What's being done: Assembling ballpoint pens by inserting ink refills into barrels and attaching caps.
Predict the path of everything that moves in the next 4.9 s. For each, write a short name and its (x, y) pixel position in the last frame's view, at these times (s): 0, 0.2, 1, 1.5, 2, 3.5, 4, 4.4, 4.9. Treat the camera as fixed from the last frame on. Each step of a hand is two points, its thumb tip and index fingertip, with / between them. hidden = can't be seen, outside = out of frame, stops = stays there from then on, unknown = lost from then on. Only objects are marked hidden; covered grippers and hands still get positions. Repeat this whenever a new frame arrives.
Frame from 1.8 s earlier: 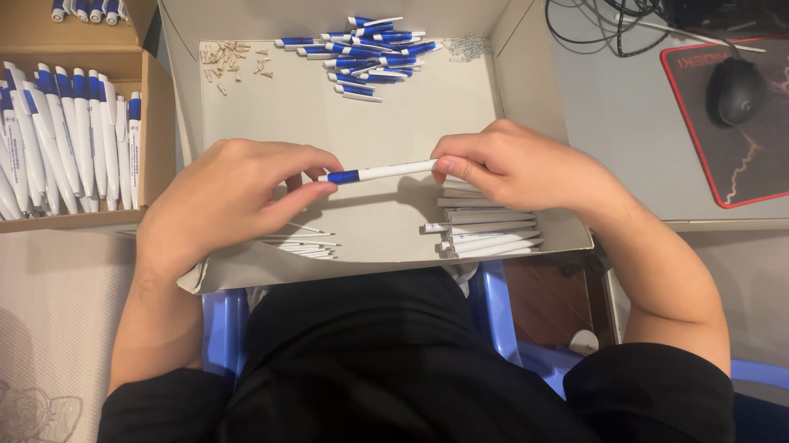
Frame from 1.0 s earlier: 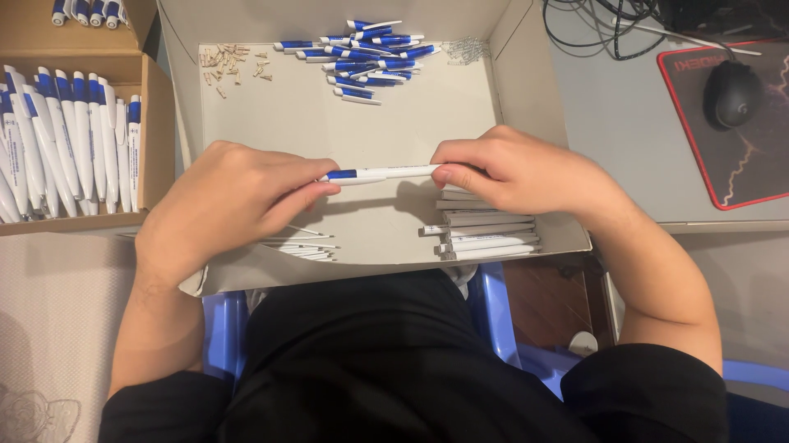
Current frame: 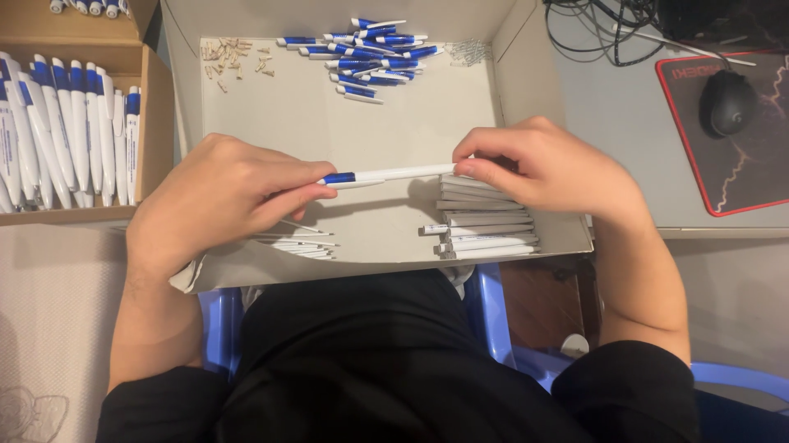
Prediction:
left hand: (330, 191)/(305, 212) (334, 192)/(306, 212) (330, 187)/(307, 206) (328, 184)/(305, 204) (329, 185)/(306, 205) (332, 193)/(330, 199) (332, 196)/(341, 191) (333, 195)/(336, 195) (334, 196)/(336, 199)
right hand: (462, 168)/(462, 174) (464, 175)/(466, 170) (460, 170)/(461, 177) (457, 183)/(457, 170) (457, 181)/(460, 173) (456, 179)/(457, 176) stops

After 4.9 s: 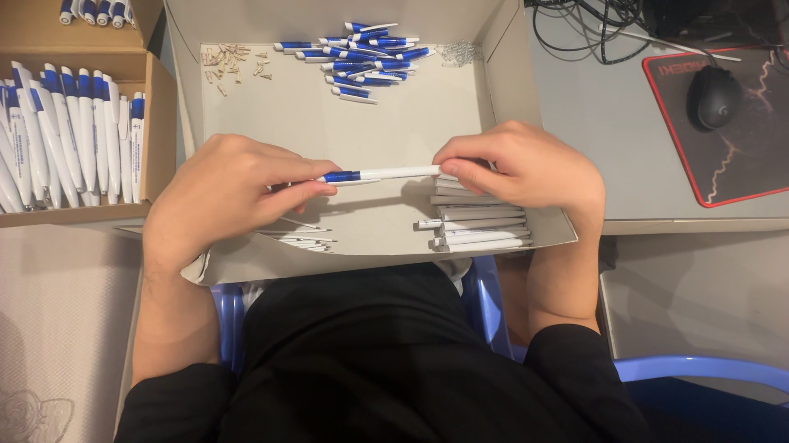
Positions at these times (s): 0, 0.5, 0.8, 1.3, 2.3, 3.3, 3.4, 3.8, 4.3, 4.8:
blue pen cap with white clip: (341, 177) (344, 176) (345, 175) (343, 170) (325, 147) (257, 80) (257, 79) (246, 54) (275, 82) (294, 46)
white pen barrel: (409, 171) (410, 173) (412, 170) (418, 172) (422, 158) (422, 164) stops
left hand: (330, 188)/(333, 192) (329, 185)/(333, 189) (330, 183)/(332, 192) (328, 177)/(302, 206) (310, 153)/(328, 144) (207, 69)/(222, 82) (204, 69)/(218, 80) (209, 53)/(214, 58) (254, 76)/(259, 102) (284, 50)/(285, 48)

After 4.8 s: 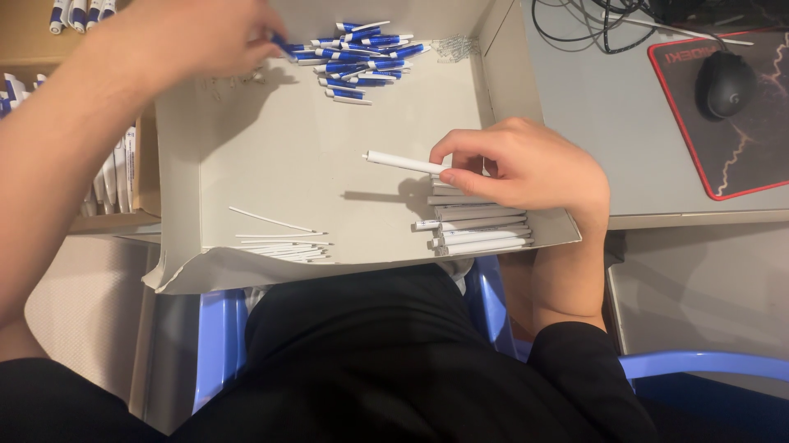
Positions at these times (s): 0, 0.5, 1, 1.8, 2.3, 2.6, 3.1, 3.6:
blue pen cap with white clip: (282, 46) (359, 12) (363, 23) (353, 25) stops
white pen barrel: (415, 165) (414, 166) (416, 166) (423, 155) (437, 159) (468, 161) (486, 161) (484, 162)
thin white ink refill: hidden hidden hidden hidden (407, 159) (390, 165) (370, 166) (293, 206)
left hand: (273, 49)/(274, 48) (356, 17)/(349, 21) (357, 42)/(344, 32) (372, 159)/(374, 158) (355, 171)/(361, 168) (320, 175)/(329, 177) (302, 174)/(306, 176) (229, 187)/(211, 207)
right hand: (448, 175)/(441, 170) (448, 175)/(443, 171) (453, 172)/(439, 172) (455, 164)/(432, 153) (442, 160)/(418, 157) (475, 160)/(453, 157) (503, 159)/(480, 159) (497, 163)/(480, 158)

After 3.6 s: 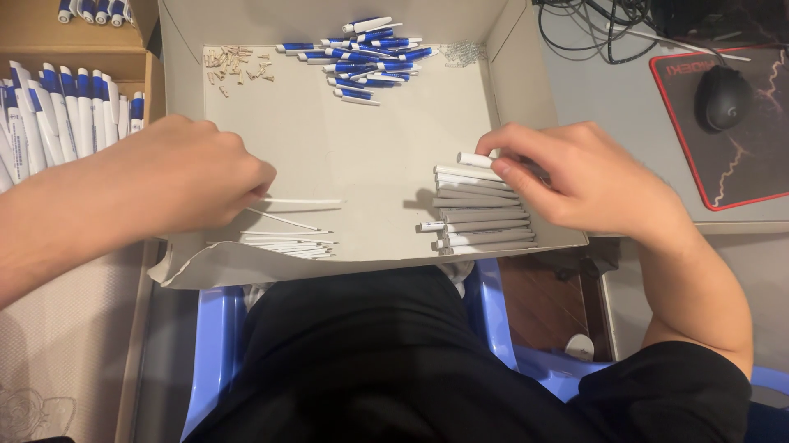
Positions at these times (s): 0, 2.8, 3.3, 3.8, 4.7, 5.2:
white pen barrel: (492, 164) (471, 203) hidden hidden hidden hidden
thin white ink refill: (298, 202) (283, 216) stops
right hand: (505, 165)/(487, 159) (477, 238)/(479, 227) (466, 225)/(478, 215) stops

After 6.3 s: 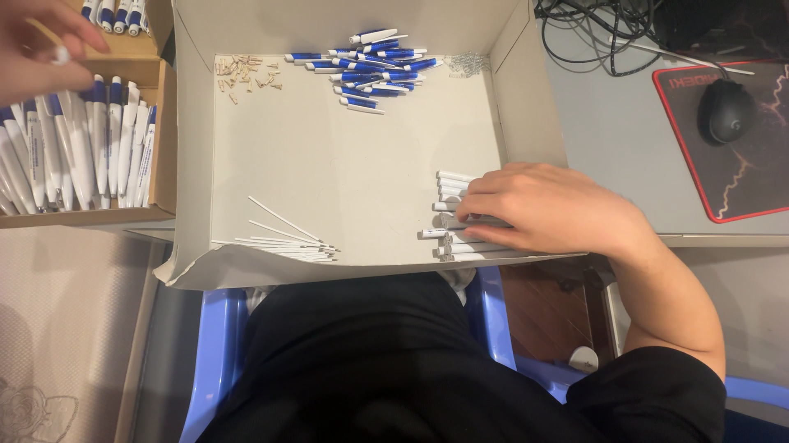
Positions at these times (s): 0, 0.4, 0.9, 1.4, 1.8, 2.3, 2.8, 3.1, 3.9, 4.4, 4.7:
white ballpoint pen with blue cap: (71, 105) (73, 35) (382, 163) (387, 177) (396, 182) (391, 189) stops
left hand: (89, 83)/(104, 48) (84, 37)/(108, 33) (324, 155)/(331, 147) (329, 198)/(340, 173) (338, 199)/(346, 187) (341, 218)/(353, 181) (339, 200)/(337, 216) (333, 192)/(327, 214) (330, 194)/(315, 225) (330, 198)/(319, 222) (330, 198)/(323, 219)
right hand: (468, 231)/(475, 224) (478, 186)/(474, 187) (439, 195)/(423, 174) (453, 171)/(434, 178) (445, 186)/(441, 192) (451, 175)/(480, 212) (451, 175)/(493, 206) (457, 173)/(466, 207) (452, 175)/(466, 203) (446, 193)/(457, 189) (452, 173)/(452, 194)

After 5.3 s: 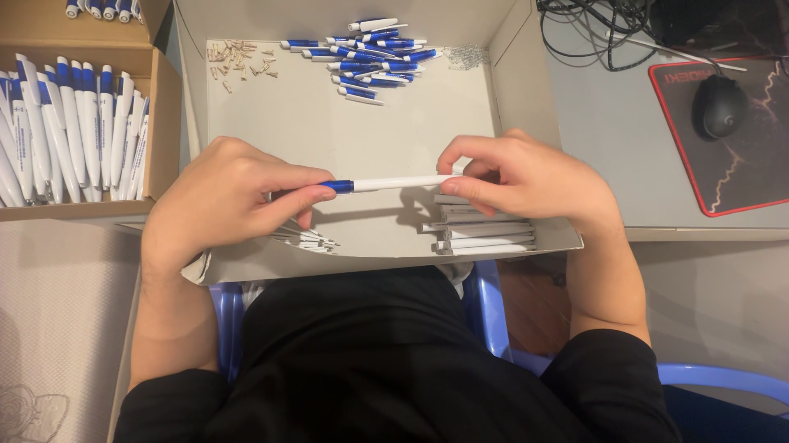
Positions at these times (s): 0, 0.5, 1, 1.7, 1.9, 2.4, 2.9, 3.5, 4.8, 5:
left hand: (329, 193)/(320, 217) (328, 192)/(327, 211) (329, 191)/(320, 217) (329, 192)/(321, 213) (327, 190)/(320, 217) (328, 190)/(314, 219) (329, 189)/(322, 214) (329, 189)/(313, 220) (327, 188)/(317, 218) (323, 178)/(342, 169)

